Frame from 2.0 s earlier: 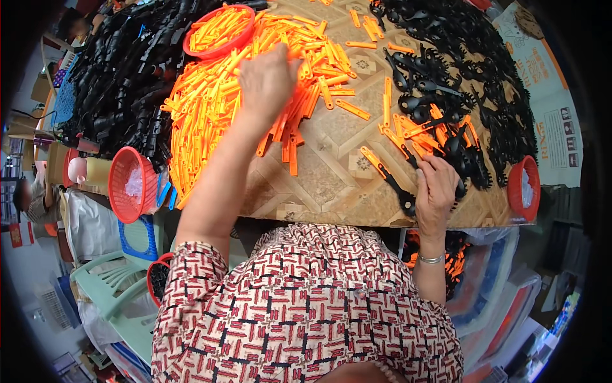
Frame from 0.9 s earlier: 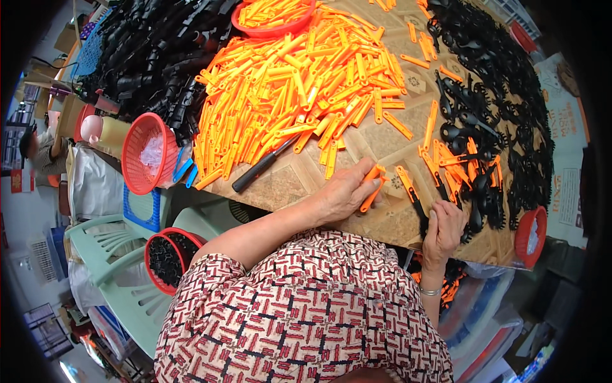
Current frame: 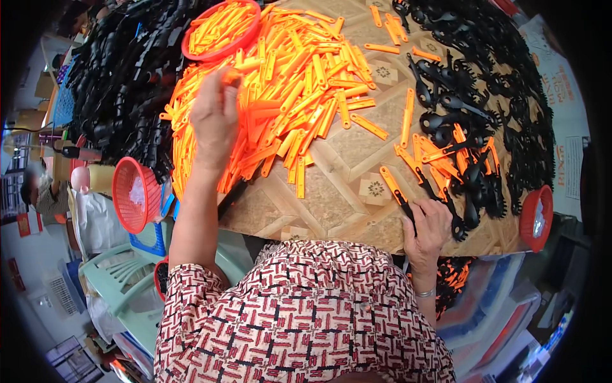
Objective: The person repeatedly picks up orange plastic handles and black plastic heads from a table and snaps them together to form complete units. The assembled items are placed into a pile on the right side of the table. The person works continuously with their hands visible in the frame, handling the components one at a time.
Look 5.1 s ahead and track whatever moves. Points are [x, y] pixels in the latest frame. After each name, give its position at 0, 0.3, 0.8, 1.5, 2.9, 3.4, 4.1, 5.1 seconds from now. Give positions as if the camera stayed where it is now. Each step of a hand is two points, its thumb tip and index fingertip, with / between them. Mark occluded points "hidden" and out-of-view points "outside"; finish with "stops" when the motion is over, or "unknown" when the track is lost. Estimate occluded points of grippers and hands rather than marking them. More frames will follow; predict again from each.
bunch of orange handles: [232, 77] [359, 149] [352, 53] outside [402, 67] [411, 54] [411, 45] [333, 202]
left hand: [244, 90]/[243, 75] [343, 142]/[361, 129] [221, 65]/[231, 54] outside [405, 75]/[396, 74] [403, 56]/[408, 48] [408, 56]/[397, 48] [336, 177]/[351, 195]

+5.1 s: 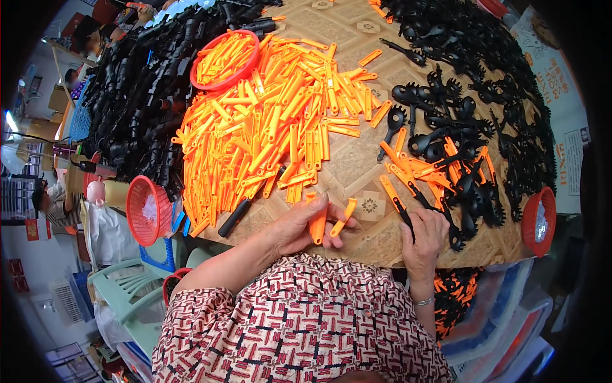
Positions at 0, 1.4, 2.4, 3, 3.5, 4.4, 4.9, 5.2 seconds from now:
bunch of orange handles: [327, 219] hidden [334, 256] [331, 230] [354, 239] [327, 222] [312, 204] [313, 200]
black pasta spoon with orange handle: [401, 208] [401, 208] [375, 229] [385, 237] stops
black pasta spoon head: hidden hidden hidden hidden hidden [366, 184] [366, 184] [367, 161]
left hand: [329, 196]/[345, 212] [307, 118]/[326, 111] [339, 246]/[352, 237] [346, 234]/[339, 231] [363, 244]/[359, 239] [346, 220]/[348, 218] [323, 207]/[327, 192] [325, 202]/[326, 191]
right hand: [403, 225]/[411, 213] [401, 227]/[410, 214] [386, 228]/[392, 214] [434, 149]/[439, 151] [374, 167]/[379, 160] [406, 208]/[417, 187] [386, 206]/[394, 193] [363, 167]/[374, 165]

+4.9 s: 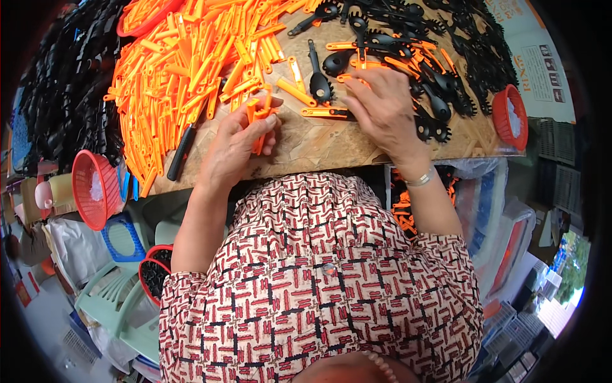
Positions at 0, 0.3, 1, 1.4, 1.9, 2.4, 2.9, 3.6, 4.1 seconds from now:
bunch of orange handles: [259, 117] [260, 113] [262, 97] [256, 110] [252, 118] [275, 136] [268, 140] [264, 112] [263, 112]
black pasta spoon head: [318, 79] [313, 61] [342, 122] [330, 131] [318, 134] [317, 143] [320, 148] [387, 136] [387, 136]
orange plastic handle: hidden hidden [279, 85] [286, 108] [286, 124] [301, 138] [299, 144] [319, 132] [319, 132]
left hand: [272, 114]/[275, 102] [274, 110]/[273, 102] [258, 98]/[263, 82] [274, 113]/[275, 111] [276, 123]/[277, 116] [283, 138]/[292, 125] [273, 136]/[279, 121] [259, 118]/[251, 104] [260, 121]/[256, 110]
right hand: [346, 102]/[352, 84] [311, 72]/[323, 68] [343, 110]/[325, 111] [324, 126]/[312, 127] [317, 135]/[308, 132] [315, 142]/[306, 143] [321, 150]/[322, 148] [375, 62]/[375, 60] [352, 45]/[334, 35]

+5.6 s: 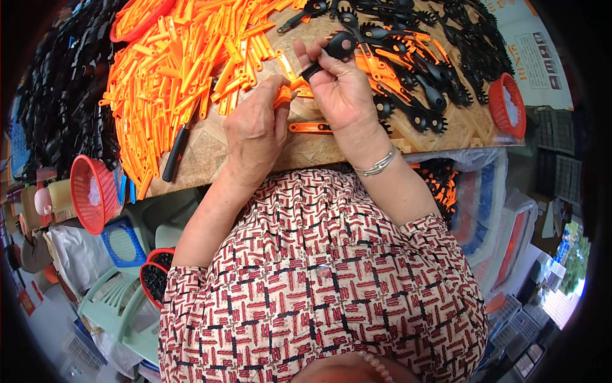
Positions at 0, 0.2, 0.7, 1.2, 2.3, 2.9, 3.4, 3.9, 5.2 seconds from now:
bunch of orange handles: [283, 95] [282, 95] [281, 97] [283, 100] [284, 68] [280, 43] [268, 85] [270, 96] [285, 111]
black pasta spoon head: [333, 52] [333, 53] [336, 61] [343, 65] [379, 70] [421, 63] [408, 67] [394, 71] [394, 71]
black pasta spoon head: [306, 12] [306, 12] [306, 12] [306, 12] [306, 12] [316, 8] [319, 91] [312, 93] [306, 121]
orange plastic handle: [297, 83] [295, 83] [294, 88] [298, 87] [317, 89] [380, 77] [365, 79] [346, 83] [346, 83]
left hand: [279, 98]/[281, 77] [280, 98]/[281, 77] [287, 96]/[275, 96] [290, 100]/[281, 95] [290, 75]/[293, 62] [289, 43]/[281, 44] [280, 94]/[287, 80] [281, 102]/[283, 94] [288, 122]/[289, 111]
right hand: [320, 52]/[334, 38] [320, 52]/[333, 38] [320, 64]/[322, 36] [325, 64]/[335, 50] [367, 64]/[370, 51] [401, 62]/[445, 56] [333, 91]/[328, 80] [318, 98]/[313, 104] [303, 121]/[309, 134]

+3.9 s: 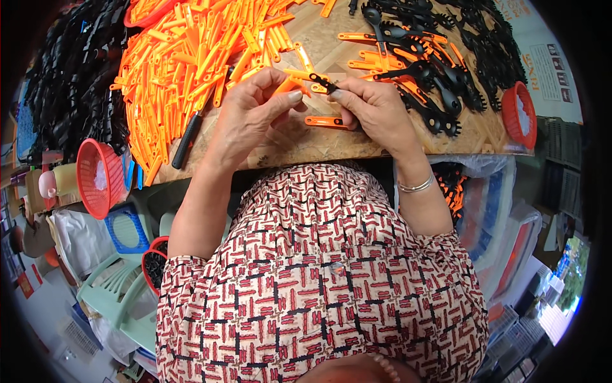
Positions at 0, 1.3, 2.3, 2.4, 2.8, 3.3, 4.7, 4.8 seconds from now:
bunch of orange handles: [287, 87] [301, 103] [300, 128] [303, 125] [251, 78] [264, 67] [272, 78] [270, 61]
black pasta spoon head: [330, 87] [326, 115] [318, 136] [322, 136] [379, 96] [392, 88] stops
orange plastic handle: hidden [308, 114] [308, 139] [313, 136] [350, 99] stops
left hand: [298, 94]/[300, 86] [304, 114]/[306, 104] [299, 140]/[297, 127] [305, 137]/[301, 126] [246, 81]/[242, 70] [259, 71]/[256, 66] [272, 81]/[269, 75] [273, 68]/[275, 61]
right hand: [336, 92]/[329, 98] [319, 115]/[324, 128] [320, 141]/[331, 139] [321, 143]/[338, 138] [389, 98]/[383, 80] [372, 46]/[367, 36] outside outside

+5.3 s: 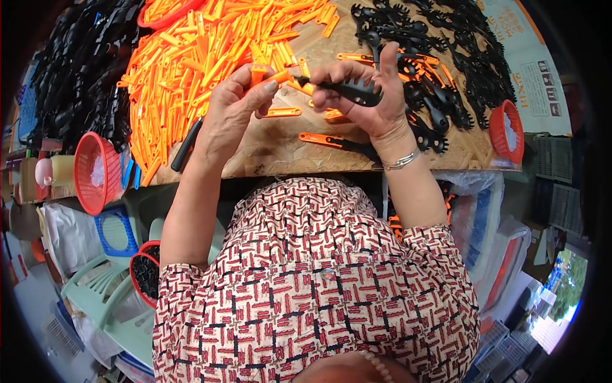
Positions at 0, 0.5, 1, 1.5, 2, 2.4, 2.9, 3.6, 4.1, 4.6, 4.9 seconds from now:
bunch of orange handles: [259, 75] [263, 89] [263, 80] [265, 110] [270, 117] [271, 124] [242, 106] hidden hidden hidden hidden
black pasta spoon head: [348, 91] [337, 113] [332, 115] [332, 137] [330, 139] [306, 141] [355, 125] [381, 123] stops
orange plastic handle: [278, 79] [285, 97] [287, 88] [289, 121] [293, 131] [290, 141] [322, 111] [330, 123] stops
left hand: [274, 83]/[278, 75] [273, 98]/[278, 87] [275, 89]/[283, 85] [275, 124]/[278, 115] [279, 133]/[278, 127] [275, 139]/[264, 135] [248, 113]/[248, 109] [268, 92]/[272, 68] [229, 69]/[230, 57] [296, 35]/[304, 27] [242, 33]/[246, 25]
right hand: [383, 50]/[335, 68] [330, 117]/[336, 89] [324, 112]/[323, 76] [317, 128]/[306, 123] [313, 136]/[301, 132] [310, 151]/[303, 147] [356, 132]/[346, 120] [376, 70]/[373, 56] [366, 29]/[365, 21] [346, 23]/[350, 6] [365, 26]/[375, 26]

